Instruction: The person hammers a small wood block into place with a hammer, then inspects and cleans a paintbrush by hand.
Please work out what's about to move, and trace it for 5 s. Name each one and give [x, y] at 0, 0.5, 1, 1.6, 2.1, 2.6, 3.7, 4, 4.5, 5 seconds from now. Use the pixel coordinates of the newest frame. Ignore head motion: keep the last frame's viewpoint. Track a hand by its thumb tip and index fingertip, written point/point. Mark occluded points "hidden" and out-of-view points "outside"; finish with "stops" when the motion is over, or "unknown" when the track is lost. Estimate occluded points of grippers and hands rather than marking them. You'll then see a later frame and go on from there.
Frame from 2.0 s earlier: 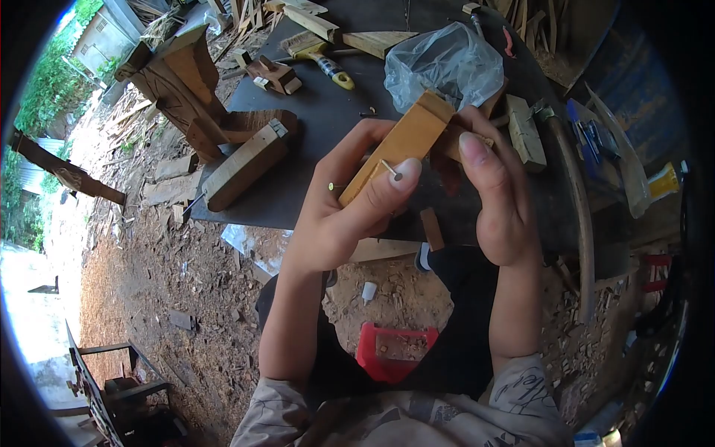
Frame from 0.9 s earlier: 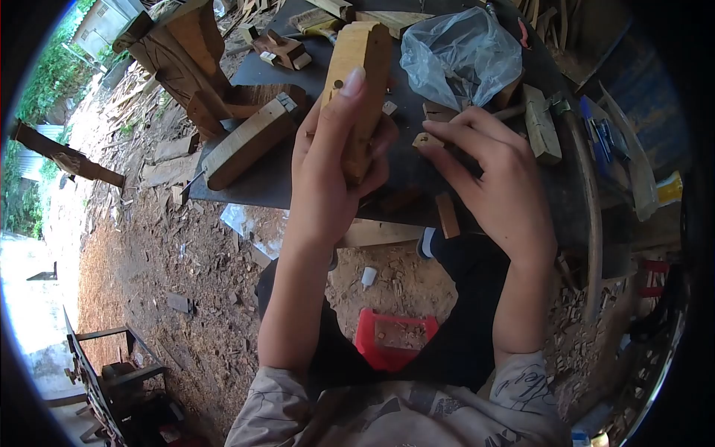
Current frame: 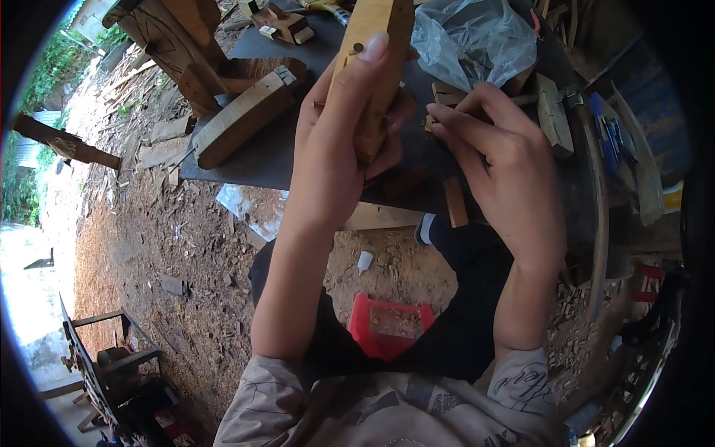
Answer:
yellow shaped wooden block: [379, 67] [373, 79] [371, 86] [375, 98] [380, 67] [405, 72] [410, 89] stops
small light wood piece: [431, 122] [437, 125] [433, 118] [437, 120] [440, 119] [452, 127] [468, 103] [468, 96] [441, 100] [403, 95]
left hand: [357, 34]/[410, 55] [351, 19]/[399, 59] [356, 9]/[404, 57] outside/[413, 61] [398, 52]/[408, 60] [426, 90]/[402, 70] [445, 93]/[400, 40] [450, 96]/[447, 109] [461, 114]/[439, 137] [414, 107]/[389, 105]
right hand: [453, 131]/[439, 106] [453, 142]/[447, 109] [450, 134]/[450, 111] [449, 132]/[454, 114] [453, 132]/[460, 115] [473, 145]/[473, 121] [480, 125]/[483, 101] [480, 121]/[484, 94] [448, 135]/[468, 121] [522, 147]/[505, 167]

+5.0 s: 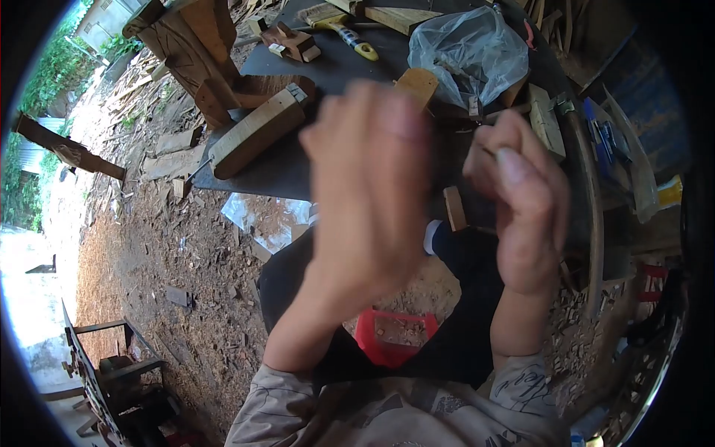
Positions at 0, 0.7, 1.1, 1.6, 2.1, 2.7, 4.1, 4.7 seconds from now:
yellow shaped wooden block: [416, 87] [416, 87] [416, 105] [412, 73] [438, 93] [443, 87] [412, 57] [508, 101]
small light wood piece: [404, 112] [369, 109] [371, 108] hidden hidden hidden hidden hidden
small dark square wood piece: hidden hidden hidden hidden hidden [478, 117] [458, 114] hidden
left hand: [414, 124]/[393, 122] [390, 106]/[358, 104] [391, 110]/[363, 99] [386, 88]/[366, 85] [404, 94]/[405, 135] [425, 106]/[402, 111] [375, 73]/[383, 59] [473, 158]/[417, 47]
right hand: [506, 154]/[493, 172] [455, 132]/[464, 114] [441, 125]/[443, 109] [446, 106]/[449, 96] [432, 136]/[450, 132] [449, 126]/[458, 160] [472, 132]/[479, 107] [452, 169]/[481, 115]

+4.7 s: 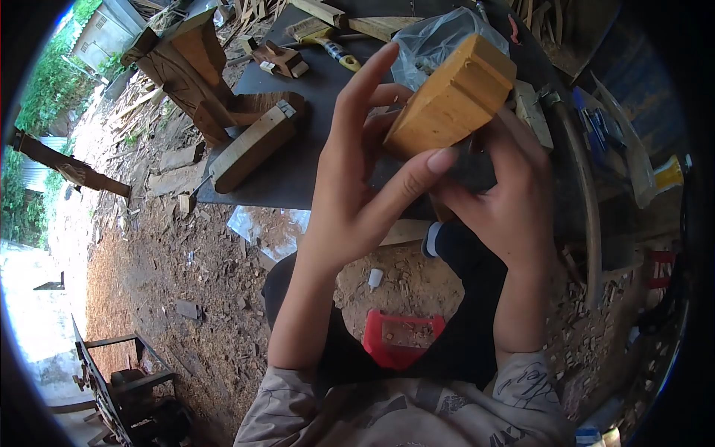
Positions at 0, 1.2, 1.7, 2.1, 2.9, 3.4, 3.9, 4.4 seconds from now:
yellow shaped wooden block: [452, 101] [350, 110] [341, 109] [328, 126] [327, 127] [341, 127] [349, 127] [257, 150]
metal nail: hidden hidden hidden [371, 208] hidden hidden hidden [433, 150]
left hand: [441, 157]/[383, 59] [373, 110]/[382, 104] [368, 104]/[372, 108] [293, 87]/[360, 110] [292, 94]/[358, 121] [302, 102]/[357, 94] [315, 97]/[370, 107] [183, 120]/[268, 82]
right hand: [430, 170]/[452, 115] [377, 222]/[393, 185] [377, 217]/[385, 182] [370, 222]/[387, 192] [382, 195]/[399, 185] [392, 196]/[411, 197] [402, 204]/[416, 200] [444, 176]/[456, 174]

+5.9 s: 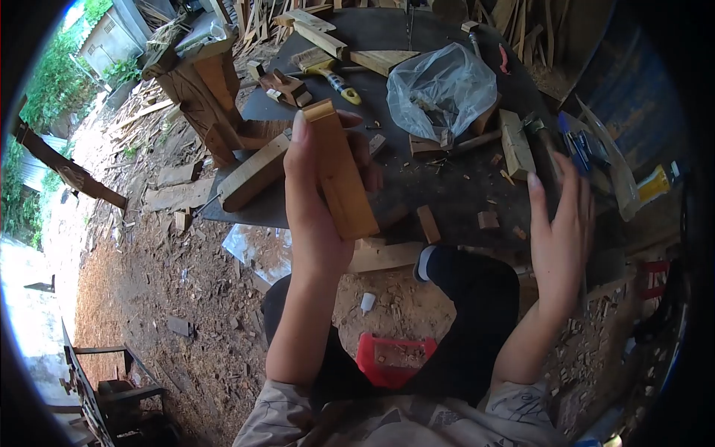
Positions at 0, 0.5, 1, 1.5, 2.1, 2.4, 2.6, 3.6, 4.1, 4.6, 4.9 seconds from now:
yellow shaped wooden block: [338, 171] [372, 170] [372, 174] [389, 180] [396, 199] [390, 191] [383, 188] [403, 180] [362, 169] [386, 175] [440, 213]
claw hammer with wooden handle: [544, 140] [564, 186] [606, 195] [556, 203] [494, 208] [486, 208] [480, 212] [474, 230] [480, 214] [547, 239] [531, 318]
left hand: [285, 125]/[353, 122] [329, 121]/[390, 125] [331, 123]/[391, 131] [360, 126]/[412, 130] [388, 142]/[409, 147] [374, 133]/[408, 141] [365, 127]/[404, 133] [400, 157]/[397, 139] [407, 216]/[376, 137] [437, 218]/[425, 173] [455, 263]/[448, 194]
right hand: [535, 181]/[558, 159] [563, 201]/[578, 192] [582, 222]/[605, 215] [535, 243]/[570, 222] [499, 248]/[530, 219] [496, 252]/[525, 222] [489, 253]/[521, 224] [484, 258]/[518, 229] [511, 251]/[541, 206] [618, 270]/[614, 189] [577, 153]/[456, 125]

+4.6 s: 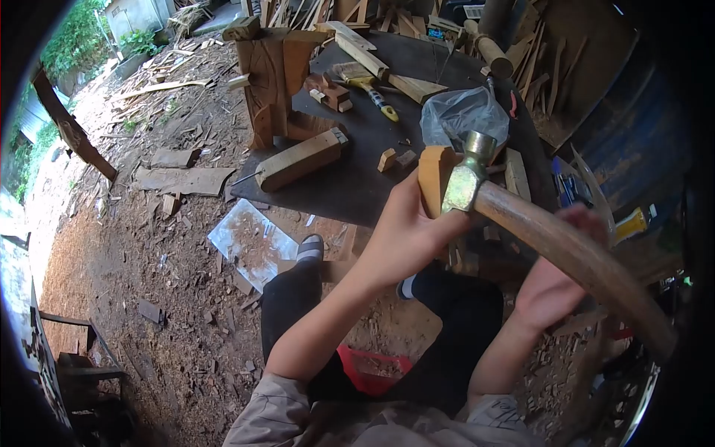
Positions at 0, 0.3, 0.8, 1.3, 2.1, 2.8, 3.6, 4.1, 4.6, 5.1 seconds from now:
yellow shaped wooden block: [435, 179] [471, 214] [476, 235] [482, 240] [475, 138] [434, 130] [393, 131] [394, 136] [395, 141] [395, 146]
claw hammer with wooden handle: [547, 237] [536, 295] [521, 301] [526, 303] [520, 200] [505, 196] [503, 225] [500, 253] [499, 245] [484, 209]
left hand: [472, 215]/[462, 183] [480, 252]/[477, 201] [468, 272]/[466, 167] [467, 276]/[476, 175] [458, 106]/[446, 151] [400, 103]/[426, 138] [390, 113]/[392, 103] [394, 131]/[389, 128] [376, 120]/[379, 116] [385, 117]/[390, 134]
right hand: [597, 266]/[595, 211] [572, 178]/[492, 151] [547, 178]/[495, 193] [548, 186]/[490, 195] [538, 62]/[516, 102] [442, 35]/[456, 93] [444, 52]/[439, 99] [407, 106]/[428, 123] [407, 81]/[417, 123] [393, 91]/[412, 116]

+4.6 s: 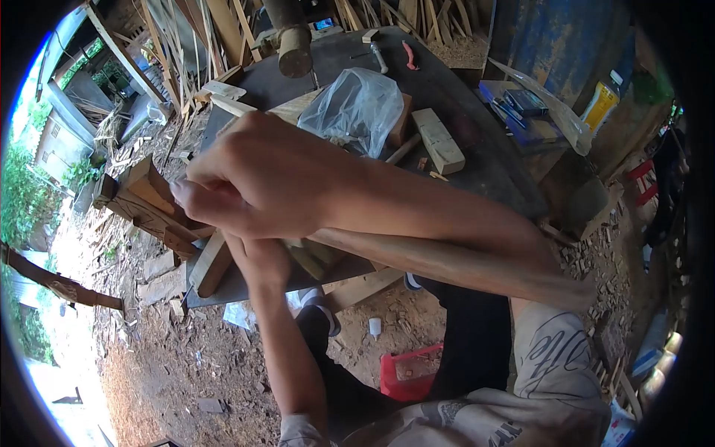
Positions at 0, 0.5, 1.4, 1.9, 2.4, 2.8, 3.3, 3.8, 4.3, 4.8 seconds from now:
yellow shaped wooden block: [266, 203] [271, 207] [280, 192] [271, 196] [276, 197] [291, 190] [227, 232] [232, 218] [294, 192] [295, 209]
claw hammer with wooden handle: [419, 257] [332, 256] [314, 288] [387, 255] [488, 114] [470, 113] [509, 166] stops
yellow-handled paintbrush: [245, 144] [245, 144] [245, 144] [245, 144] [245, 144] [245, 144] [245, 144] [231, 144] [491, 149] [563, 195]
left hand: [232, 201]/[244, 185] [237, 193]/[261, 196] [230, 190]/[275, 211] [218, 189]/[269, 187] [227, 184]/[279, 195] [242, 183]/[274, 203] [174, 245]/[216, 206] [183, 234]/[216, 199] [286, 188]/[269, 176] [407, 247]/[390, 223]
right hand: [181, 197]/[242, 201] [182, 212]/[237, 195] [296, 220]/[338, 179] [379, 264]/[376, 230] [436, 79]/[447, 63] [430, 82]/[439, 68] [258, 159]/[263, 136] [244, 145]/[253, 131] [547, 199]/[527, 159] [616, 232]/[592, 197]

